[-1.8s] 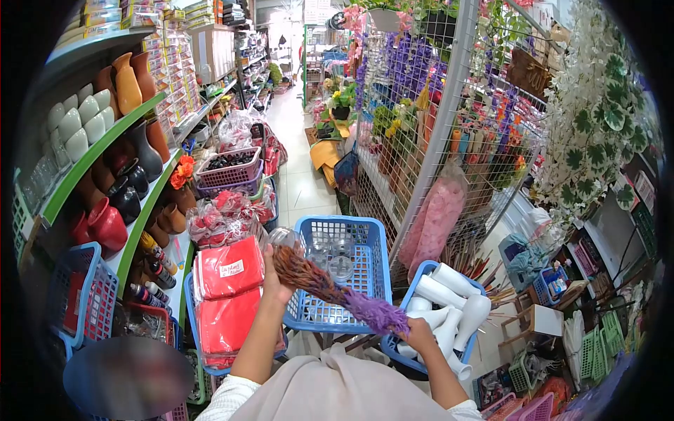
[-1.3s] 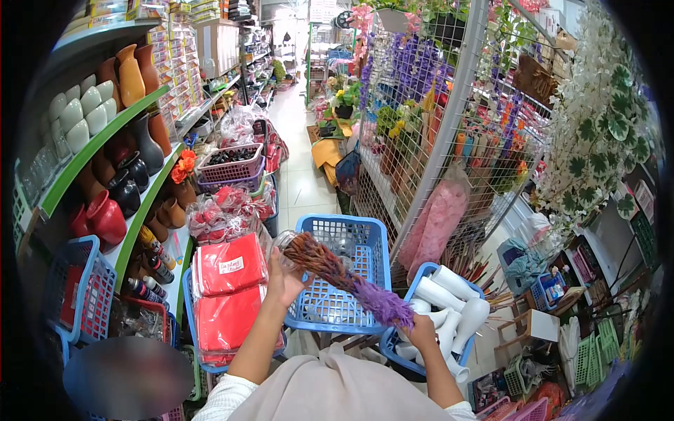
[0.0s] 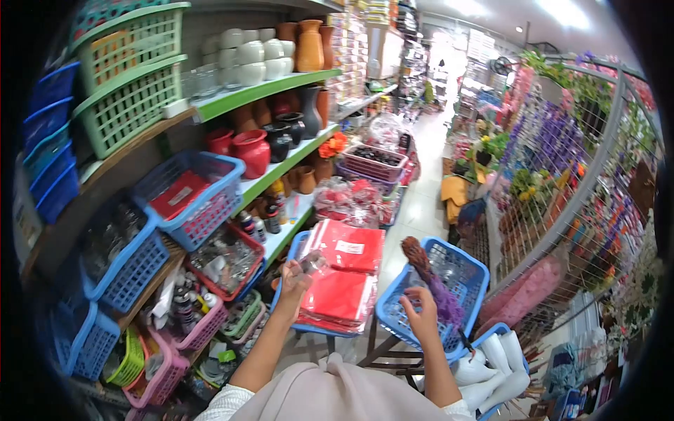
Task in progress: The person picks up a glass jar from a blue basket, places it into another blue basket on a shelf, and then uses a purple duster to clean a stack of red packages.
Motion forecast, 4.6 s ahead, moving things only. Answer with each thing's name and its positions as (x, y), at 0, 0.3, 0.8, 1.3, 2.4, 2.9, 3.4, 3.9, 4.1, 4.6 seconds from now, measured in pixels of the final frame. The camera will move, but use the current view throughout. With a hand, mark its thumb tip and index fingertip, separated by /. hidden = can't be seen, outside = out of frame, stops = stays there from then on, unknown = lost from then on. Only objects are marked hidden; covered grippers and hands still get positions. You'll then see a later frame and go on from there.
clear glass jar: (310, 267) (239, 311) (139, 323) (94, 222) hidden hidden hidden hidden hidden hidden
left hand: (305, 277)/(297, 262) (258, 332)/(226, 296) (161, 339)/(116, 307) (87, 276)/(77, 267) (93, 275)/(85, 273) (90, 278)/(82, 269) (210, 307)/(211, 301) (384, 312)/(389, 306) (417, 312)/(420, 307) (426, 303)/(432, 293)
right hand: (402, 302)/(411, 291) (257, 324)/(260, 281) (144, 344)/(134, 299) (92, 240)/(90, 206) (70, 222)/(70, 203) (102, 251)/(102, 237) (227, 327)/(232, 315) (440, 327)/(448, 327) (453, 331)/(467, 320) (451, 329)/(460, 322)

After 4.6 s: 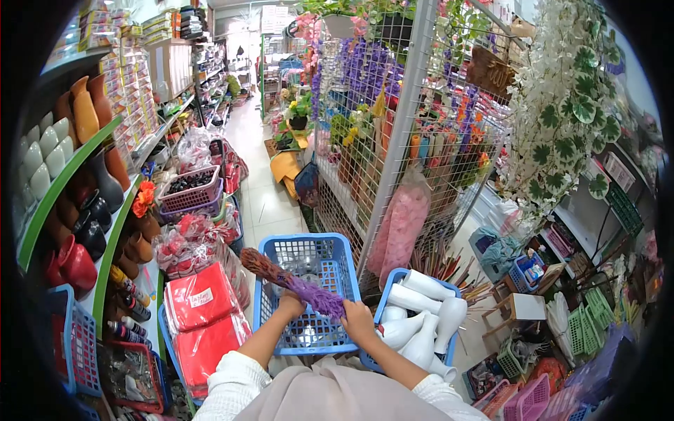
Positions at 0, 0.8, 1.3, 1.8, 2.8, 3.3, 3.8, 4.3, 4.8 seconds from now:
brown and purple feather duster: (296, 285) (321, 262) (322, 305) (344, 297) (355, 304) (374, 286) (353, 295) (343, 296) (340, 298)
clear glass jar: hidden (314, 290) (264, 267) (275, 265) (281, 273) (295, 277) (292, 285) (285, 287) (284, 293)
left hand: (305, 302)/(304, 289) (326, 303)/(305, 281) (250, 265)/(266, 256) (256, 264)/(278, 256) (267, 271)/(288, 263) (286, 278)/(293, 269) (297, 293)/(293, 275) (295, 296)/(290, 277) (295, 303)/(286, 278)
right hand: (341, 317)/(345, 306) (354, 310)/(362, 295) (365, 342)/(369, 328) (386, 337)/(392, 327) (397, 341)/(402, 332) (410, 333)/(415, 323) (402, 332)/(405, 322) (397, 333)/(399, 322) (393, 330)/(396, 320)

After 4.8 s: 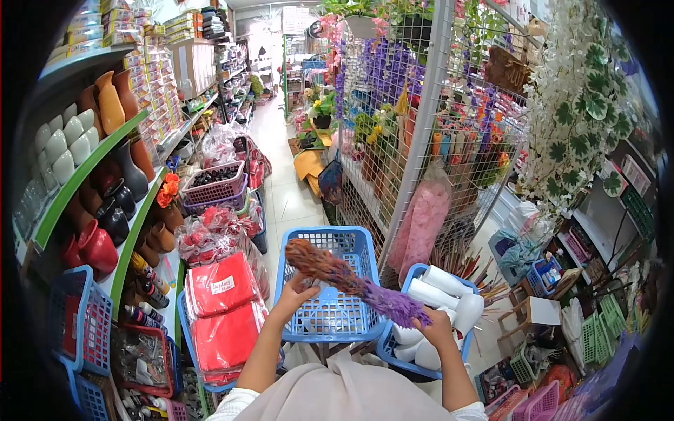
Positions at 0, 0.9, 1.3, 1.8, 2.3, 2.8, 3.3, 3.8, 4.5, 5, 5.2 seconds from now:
brown and purple feather duster: (361, 287) (365, 291) (365, 293) (362, 296) (352, 305) (366, 285) (365, 290) (355, 300) (353, 307) (357, 259) (321, 263)
clear glass jar: (306, 280) (313, 278) (311, 276) (301, 271) (276, 276) (306, 265) (299, 264) (302, 261) (286, 266) (267, 275) (256, 284)
left hand: (318, 289)/(309, 266) (310, 293)/(287, 258) (308, 291)/(287, 256) (296, 278)/(299, 255) (271, 267)/(275, 258) (288, 265)/(305, 264) (280, 261)/(314, 261) (274, 262)/(315, 260) (260, 269)/(303, 265) (241, 278)/(279, 271) (231, 287)/(269, 278)
right hand: (411, 320)/(415, 311) (405, 325)/(410, 318) (405, 327)/(410, 321) (404, 329)/(408, 323) (399, 337)/(402, 330) (400, 329)/(405, 321) (404, 329)/(410, 321) (406, 328)/(413, 321) (409, 326)/(414, 317) (393, 301)/(397, 294) (360, 292)/(369, 289)

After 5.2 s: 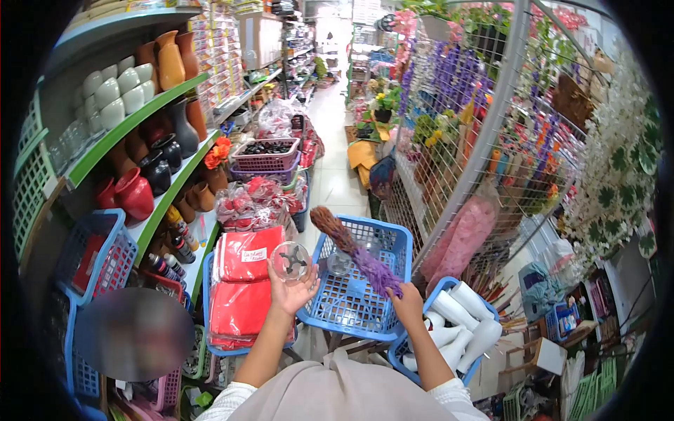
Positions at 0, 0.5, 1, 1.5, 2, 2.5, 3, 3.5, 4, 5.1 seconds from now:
brown and purple feather duster: (358, 255) (343, 259) (344, 263) (344, 263) (344, 263) (344, 263) (344, 263) (344, 263) (344, 263) (364, 260)
clear glass jar: (291, 261) (249, 279) (163, 367) (72, 372) hidden hidden hidden hidden hidden hidden
left hand: (265, 259)/(304, 258) (221, 283)/(246, 284) (152, 373)/(169, 355) unknown
right hand: (390, 292)/(398, 291) (344, 295)/(359, 269) (178, 391)/(160, 354) (85, 390)/(72, 362) unknown

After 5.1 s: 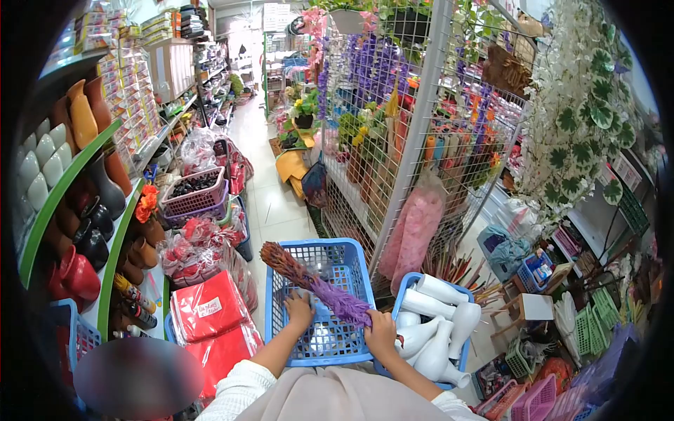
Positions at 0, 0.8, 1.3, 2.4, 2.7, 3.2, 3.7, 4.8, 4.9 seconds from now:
brown and purple feather duster: (318, 286) (344, 271) (340, 311) (367, 314) (380, 304) (383, 305) (373, 317) (368, 293) (361, 304)
clear glass jar: (300, 299) (292, 286) (262, 272) (299, 283) (305, 274) (314, 275) (310, 272) (309, 288) (304, 289)
left hand: (313, 309)/(305, 292) (274, 283)/(294, 276) (248, 277)/(270, 265) (284, 279)/(303, 272) (291, 272)/(307, 266) (300, 270)/(319, 265) (295, 271)/(311, 265) (312, 296)/(309, 277) (311, 292)/(309, 276)
right hand: (367, 325)/(369, 312) (380, 326)/(386, 314) (396, 337)/(400, 327) (421, 345)/(427, 340) (428, 337)/(434, 333) (431, 341)/(436, 335) (426, 347)/(431, 340) (417, 335)/(423, 327) (417, 335)/(423, 326)

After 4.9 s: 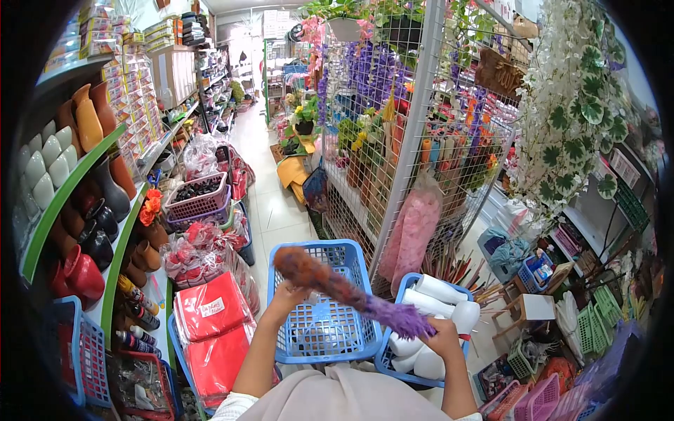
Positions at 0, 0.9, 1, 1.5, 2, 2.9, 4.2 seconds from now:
brown and purple feather duster: (360, 301) (369, 294) (371, 291) (359, 291) (363, 293) (361, 301) (351, 300)
clear glass jar: (304, 286) (318, 292) (321, 293) (321, 298) (314, 290) (293, 277) (276, 281)
left hand: (311, 289)/(309, 274) (325, 296)/(322, 276) (328, 297)/(325, 281) (319, 305)/(320, 284) (305, 297)/(306, 271) (277, 285)/(286, 262) (269, 281)/(270, 265)
right hand: (415, 331)/(421, 322) (416, 331)/(423, 323) (417, 329)/(424, 322) (404, 329)/(410, 322) (406, 331)/(411, 323) (408, 335)/(414, 327) (399, 335)/(403, 325)

